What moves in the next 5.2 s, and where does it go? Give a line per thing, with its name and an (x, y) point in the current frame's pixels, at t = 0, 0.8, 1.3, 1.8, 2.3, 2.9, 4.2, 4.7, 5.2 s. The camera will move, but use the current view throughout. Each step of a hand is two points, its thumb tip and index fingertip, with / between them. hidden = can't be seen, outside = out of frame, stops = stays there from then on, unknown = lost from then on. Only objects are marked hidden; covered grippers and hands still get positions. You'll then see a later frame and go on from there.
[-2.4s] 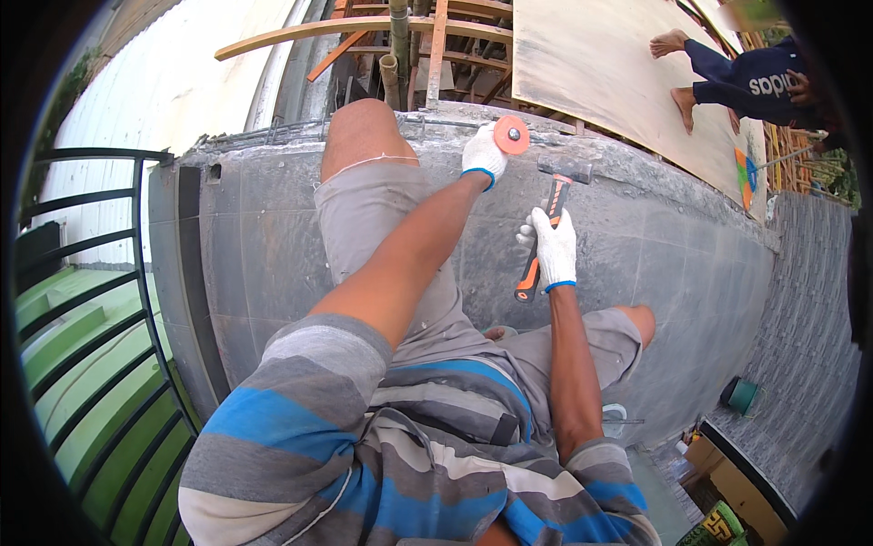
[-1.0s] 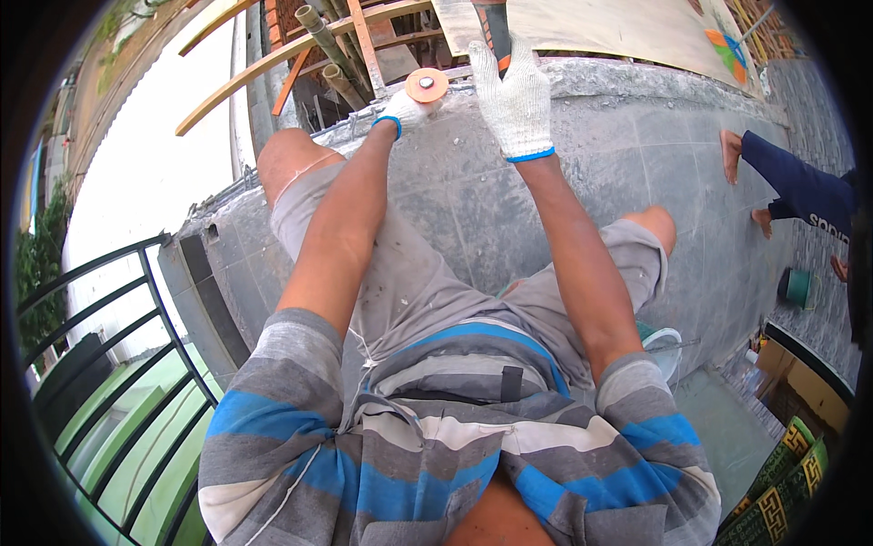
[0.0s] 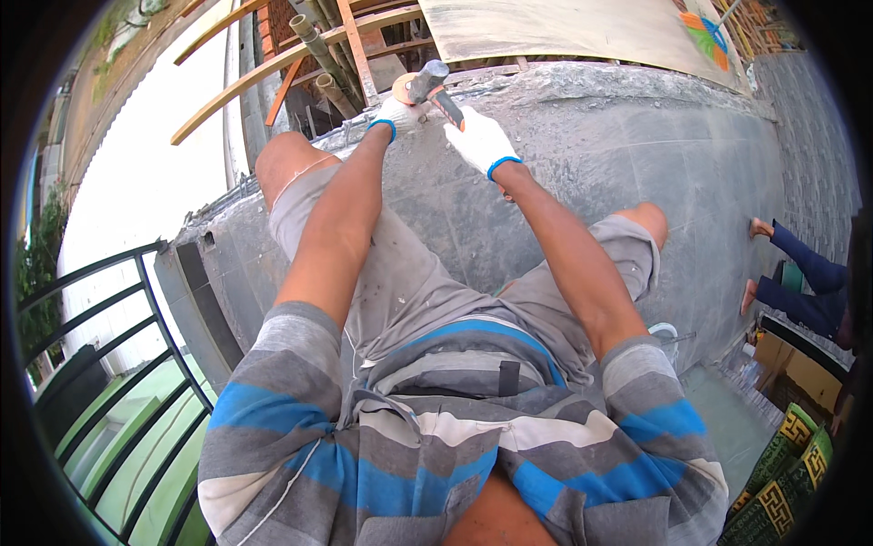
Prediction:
hammer with orange and black handle: (445, 101) (458, 76) (543, 58) (442, 135) (497, 141) (523, 41) outside (427, 105) (434, 109)
chisel with round orange hand guard: (405, 89) (420, 94) (419, 94) (430, 105) (389, 83) (424, 88) (413, 93) stops
left hand: (429, 108)/(425, 96) (431, 111)/(428, 96) (432, 107)/(428, 96) (430, 124)/(427, 102) (409, 94)/(406, 96) (440, 100)/(432, 90) (426, 107)/(421, 100) stops
right hand: (446, 126)/(460, 119) (450, 94)/(467, 91) outside (449, 156)/(462, 152) (487, 165)/(496, 165) (489, 63)/(504, 64) unknown

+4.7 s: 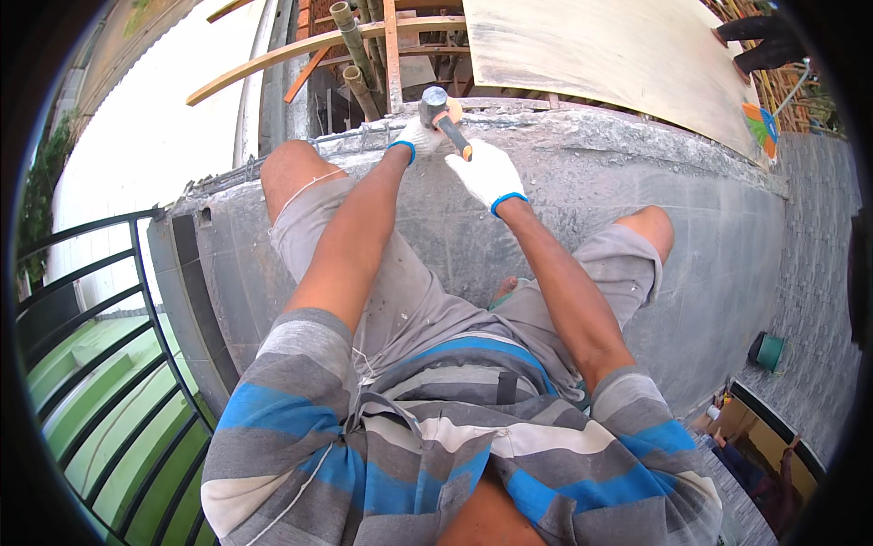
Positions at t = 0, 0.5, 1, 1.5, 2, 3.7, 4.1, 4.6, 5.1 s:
hammer with orange and black handle: (452, 132) (458, 138) (465, 144) (469, 141) hidden (631, 104) (531, 84) (595, 124) (596, 81)
chisel with round orange hand guard: (450, 112) (444, 112) (459, 116) (433, 120) (447, 121) (455, 132) (459, 140) (411, 93) (436, 119)
left hand: (451, 131)/(449, 122) (453, 128)/(449, 118) (450, 130)/(450, 120) (452, 130)/(454, 114) (451, 132)/(453, 123) (456, 144)/(459, 133) (460, 147)/(459, 134) (434, 102)/(430, 108) (450, 134)/(445, 117)

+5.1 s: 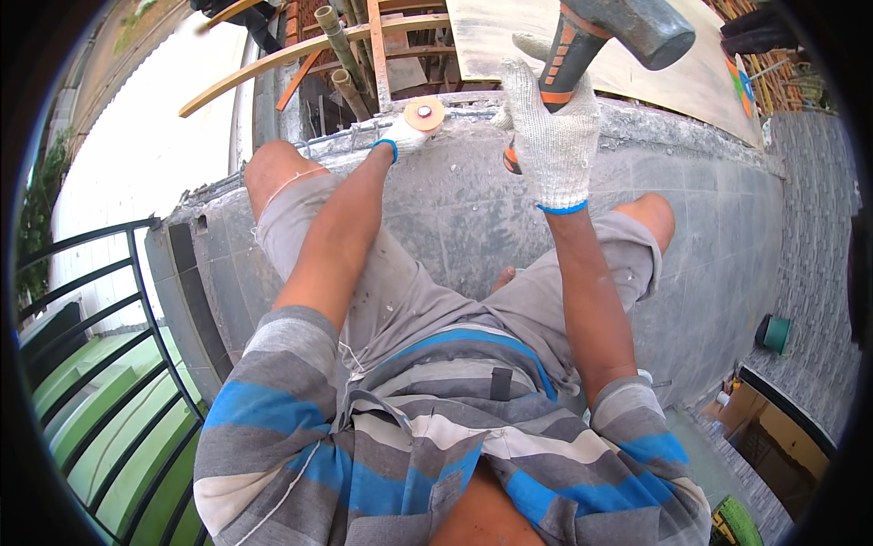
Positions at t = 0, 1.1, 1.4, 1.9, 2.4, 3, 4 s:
hammer with orange and black handle: (573, 55) (494, 149) (478, 180) stops
chisel with round orange hand guard: (424, 115) (403, 105) (406, 106) (379, 97) (440, 134) (374, 95) (380, 98)
left hand: (439, 129)/(434, 113) (424, 108)/(420, 116) (424, 110)/(423, 114) (401, 96)/(398, 101) (440, 137)/(439, 123) (396, 97)/(391, 100) (403, 101)/(398, 103)
right hand: (500, 85)/(518, 65) (480, 173)/(488, 182) (474, 205)/(479, 209) (479, 208)/(477, 209) stops

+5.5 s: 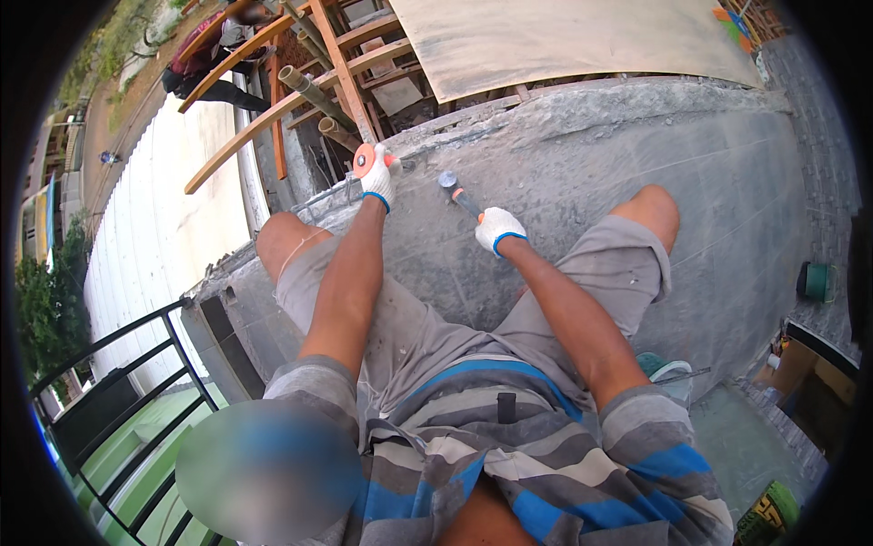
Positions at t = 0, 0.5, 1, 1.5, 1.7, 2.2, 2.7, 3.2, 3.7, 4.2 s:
hammer with orange and black handle: (465, 203) (467, 202) (470, 202) (468, 202) (467, 201) (467, 201) (466, 202) (466, 201) (469, 202) (469, 177)
chisel with round orange hand guard: (367, 161) (371, 149) (380, 145) (376, 146) (370, 148) (386, 151) (371, 149) (377, 145) (406, 138) (417, 137)
left hand: (380, 144)/(383, 151) (386, 152)/(375, 148) (393, 148)/(383, 145) (385, 134)/(389, 139) (384, 137)/(387, 141) (396, 153)/(386, 149) (388, 140)/(388, 145) (392, 139)/(392, 144) (428, 138)/(423, 147) (439, 146)/(432, 148)
right hand: (478, 221)/(483, 225) (481, 223)/(486, 223) (480, 223)/(485, 227) (478, 222)/(483, 225) (478, 222)/(483, 227) (478, 221)/(483, 225) (478, 221)/(483, 224) (478, 222)/(483, 225) (481, 221)/(487, 223) (463, 201)/(479, 207)

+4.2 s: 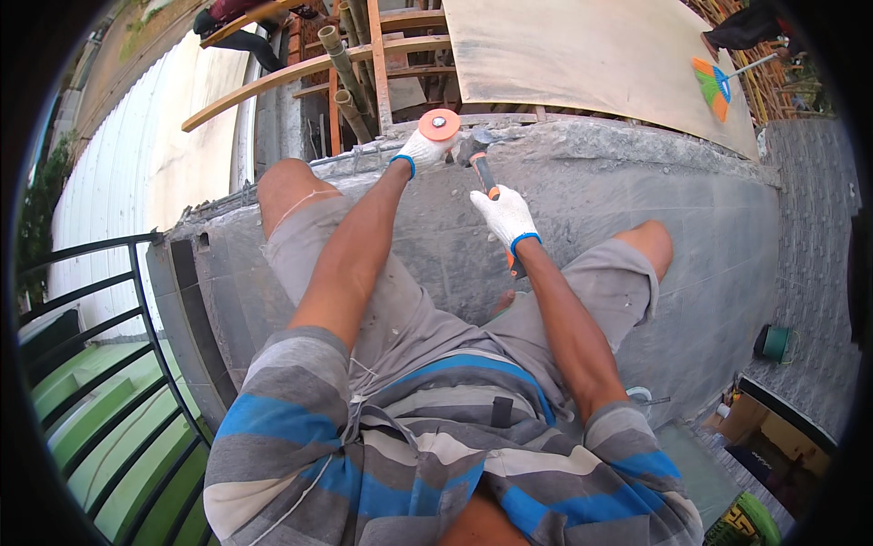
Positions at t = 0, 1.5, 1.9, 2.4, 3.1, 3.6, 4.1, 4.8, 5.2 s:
hammer with orange and black handle: (484, 173) (473, 111) (459, 153) (532, 7) (481, 156) (474, 162) (473, 162) (479, 102) (488, 93)
chisel with round orange hand guard: (439, 126) (449, 130) (443, 130) (441, 134) (440, 138) (438, 140) (438, 139) (447, 140) (447, 142)
right hand: (474, 194)/(486, 204) (467, 134)/(484, 135) (460, 179)/(477, 183) (495, 43)/(513, 55) (471, 180)/(482, 194) (467, 187)/(481, 193) (465, 187)/(479, 192) (468, 126)/(485, 135) (474, 122)/(490, 127)

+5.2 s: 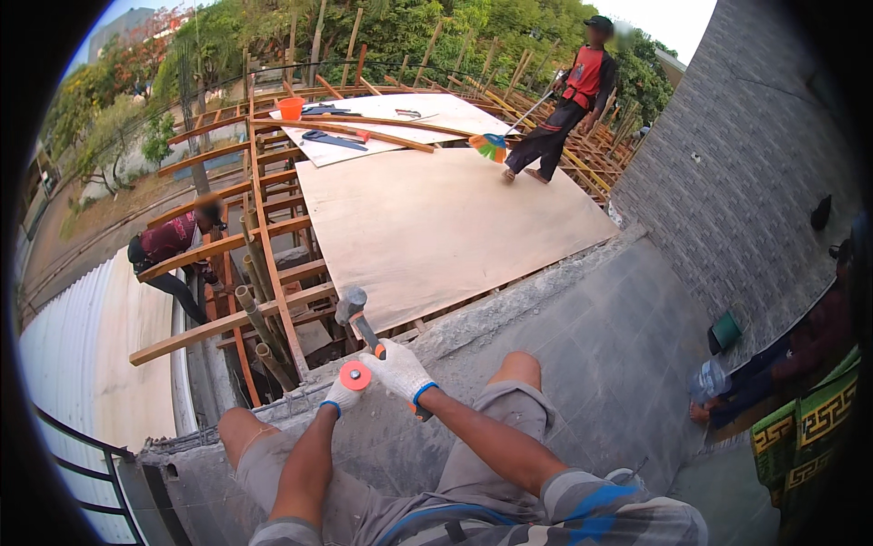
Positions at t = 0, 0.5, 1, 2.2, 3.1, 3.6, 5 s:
hammer with orange and black handle: (366, 332) (380, 385) (381, 384) (373, 357) (440, 300) (383, 352) (378, 352)
right hand: (363, 357)/(376, 356) (382, 406)/(396, 403) (383, 406)/(398, 405) (375, 381)/(387, 371) (392, 318)/(391, 323) (378, 372)/(391, 369) (375, 369)/(386, 366)

